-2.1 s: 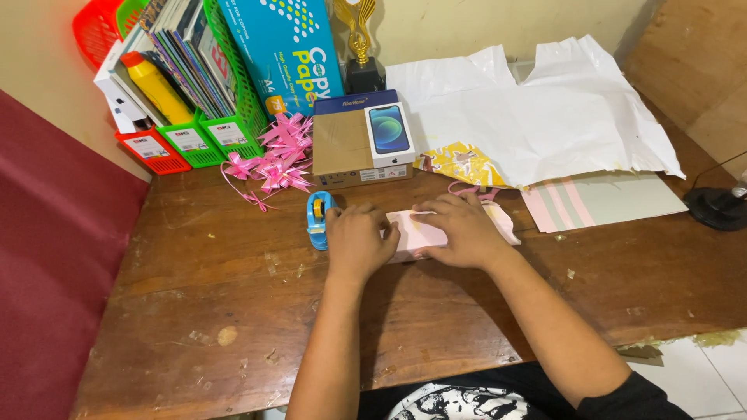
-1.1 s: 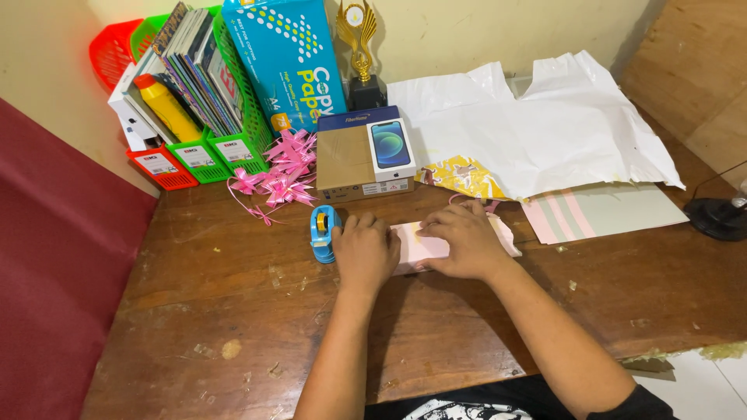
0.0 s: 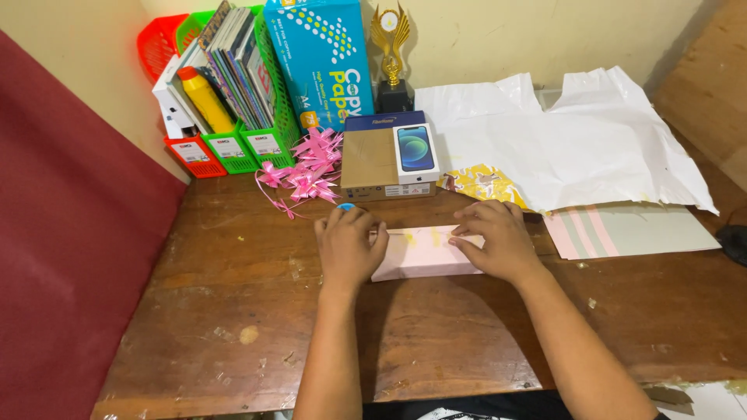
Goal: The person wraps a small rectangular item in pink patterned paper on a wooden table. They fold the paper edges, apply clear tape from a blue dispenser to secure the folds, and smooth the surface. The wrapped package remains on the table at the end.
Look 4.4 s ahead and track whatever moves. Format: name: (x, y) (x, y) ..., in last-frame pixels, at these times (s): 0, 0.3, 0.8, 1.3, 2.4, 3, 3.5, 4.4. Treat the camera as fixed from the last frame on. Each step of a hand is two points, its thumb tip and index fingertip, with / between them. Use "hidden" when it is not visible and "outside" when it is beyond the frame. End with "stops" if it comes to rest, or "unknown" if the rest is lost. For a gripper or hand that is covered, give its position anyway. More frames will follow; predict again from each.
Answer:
left hand: (382, 225)/(377, 227) (337, 240)/(331, 237) (332, 231)/(325, 236) (334, 235)/(330, 240) (330, 245)/(323, 254) (337, 254)/(331, 261) (337, 253)/(332, 262) (343, 266)/(334, 274)
right hand: (455, 243)/(460, 237) (410, 266)/(411, 249) (345, 256)/(349, 237) (344, 248)/(347, 243) (346, 247)/(345, 242) (334, 250)/(347, 243) (337, 251)/(346, 246) (342, 262)/(346, 245)

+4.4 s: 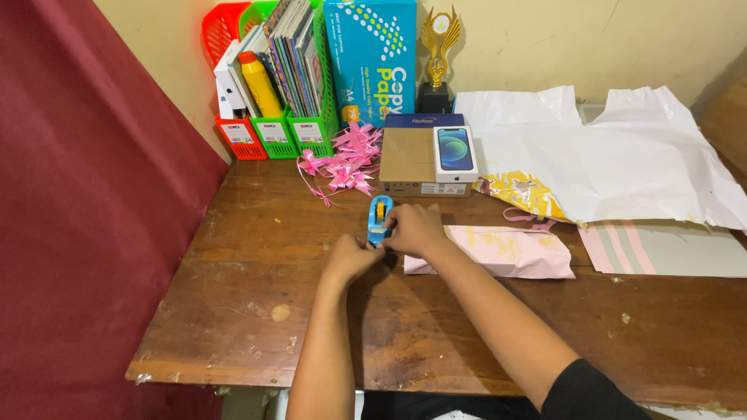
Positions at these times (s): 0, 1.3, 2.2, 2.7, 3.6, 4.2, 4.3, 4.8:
pink paper-wrapped package: (490, 251) (482, 266) stops
left hand: (381, 252)/(371, 259) (451, 245)/(448, 240) (464, 226)/(456, 229) (464, 224)/(454, 222) (457, 238)/(447, 241) (459, 247)/(442, 233) (460, 247)/(465, 218) (473, 283)/(467, 230)
right hand: (382, 247)/(387, 232) (498, 242)/(496, 244) (492, 233)/(479, 216) (485, 261)/(474, 227) (481, 255)/(474, 236) stops

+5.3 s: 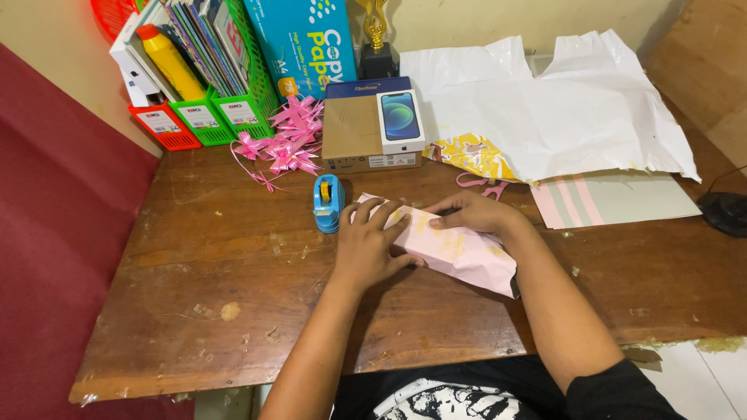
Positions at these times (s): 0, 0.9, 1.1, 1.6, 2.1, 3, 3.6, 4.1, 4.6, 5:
pink paper-wrapped package: (439, 243) (436, 236) (431, 240) (428, 244) (427, 248) (437, 237) (426, 234) stops
left hand: (421, 264)/(405, 218) (402, 237)/(413, 222) (398, 240)/(403, 223) (402, 242)/(391, 238) (407, 249)/(392, 237) (419, 249)/(417, 207) (420, 262)/(410, 208) (418, 264)/(412, 217) (418, 272)/(414, 217) (412, 238)/(398, 211)
right hand: (434, 228)/(423, 215) (449, 216)/(437, 217) (451, 203)/(439, 194) (440, 209)/(432, 211) (431, 220)/(431, 213) (431, 205)/(426, 204) (429, 206)/(432, 201) (430, 205)/(443, 195) (430, 208)/(444, 193) (434, 236)/(435, 179)

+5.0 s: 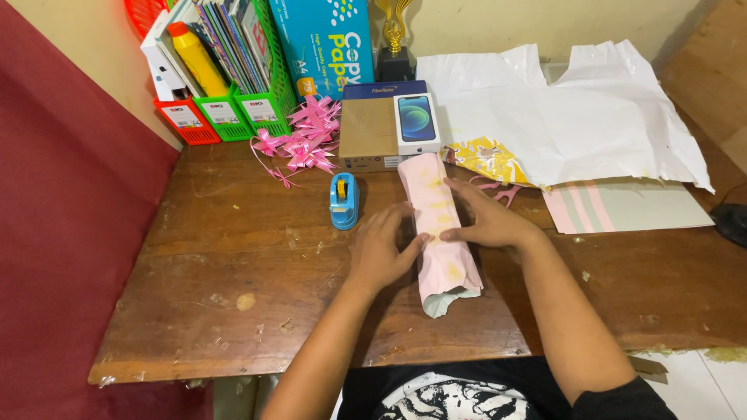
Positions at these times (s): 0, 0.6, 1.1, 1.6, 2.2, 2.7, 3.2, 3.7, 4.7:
pink paper-wrapped package: (438, 231) (455, 236) (484, 203) (478, 204) (478, 203) (479, 203) (481, 203) (481, 202) (475, 204)
pink-handled scissors: (498, 190) (498, 190) hidden hidden hidden (522, 199) (526, 201) (543, 206) (546, 207)
left hand: (424, 239)/(410, 213) (445, 244)/(426, 209) (474, 210)/(458, 178) (475, 240)/(463, 183) (476, 233)/(479, 205) (475, 230)/(477, 205) (465, 215)/(473, 199) (467, 217)/(471, 203) (449, 250)/(468, 239)
right hand: (445, 239)/(447, 183) (461, 237)/(455, 198) (494, 202)/(501, 165) (489, 216)/(483, 176) (511, 219)/(503, 205) (516, 217)/(522, 219) (532, 222)/(536, 224) (550, 210)/(557, 197) (484, 235)/(484, 208)

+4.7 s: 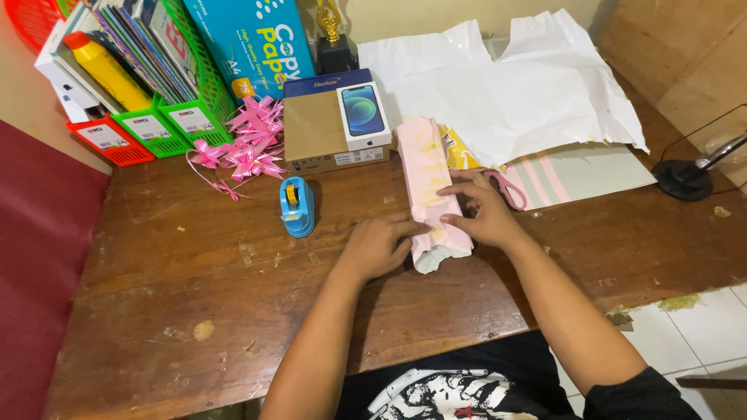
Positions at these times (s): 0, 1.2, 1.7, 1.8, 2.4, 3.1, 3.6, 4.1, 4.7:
left hand: (409, 244)/(427, 230) (433, 238)/(409, 235) (411, 228)/(399, 226) (407, 227)/(396, 223) (420, 233)/(404, 238) (418, 229)/(397, 223) (415, 234)/(389, 233) (413, 221)/(396, 235) (397, 231)/(411, 222)
right hand: (445, 222)/(441, 195) (430, 228)/(437, 195) (429, 226)/(435, 193) (426, 222)/(437, 192) (424, 221)/(439, 189) (427, 223)/(422, 191) (430, 227)/(421, 193) (421, 223)/(420, 194) (427, 221)/(423, 186)

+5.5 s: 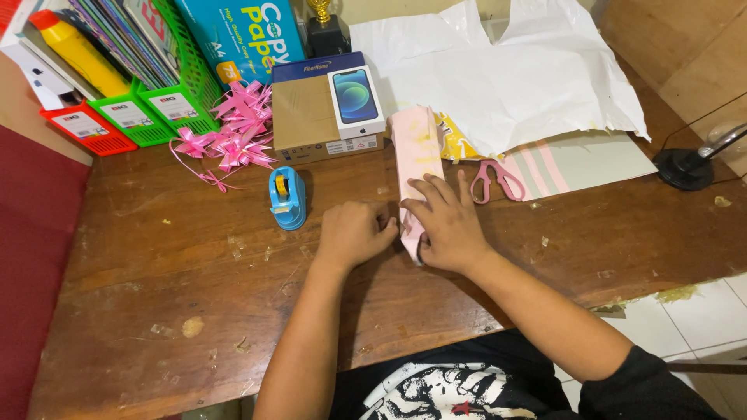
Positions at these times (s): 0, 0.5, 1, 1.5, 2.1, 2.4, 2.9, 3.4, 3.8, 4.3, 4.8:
left hand: (396, 224)/(380, 227) (391, 216)/(380, 220) (398, 216)/(389, 217) (390, 208)/(389, 211) (409, 224)/(398, 235) (400, 211)/(397, 229) (401, 203)/(395, 222) (401, 202)/(397, 221) (412, 218)/(395, 226) (397, 228)/(417, 221) (407, 237)/(414, 231)
right hand: (425, 236)/(405, 203) (418, 239)/(413, 228) (419, 216)/(407, 188) (410, 238)/(407, 188) (420, 217)/(409, 183) (418, 218)/(411, 180) (429, 216)/(414, 189) (429, 212)/(417, 184) (433, 239)/(431, 229) (431, 209)/(432, 191) (428, 221)/(424, 178)

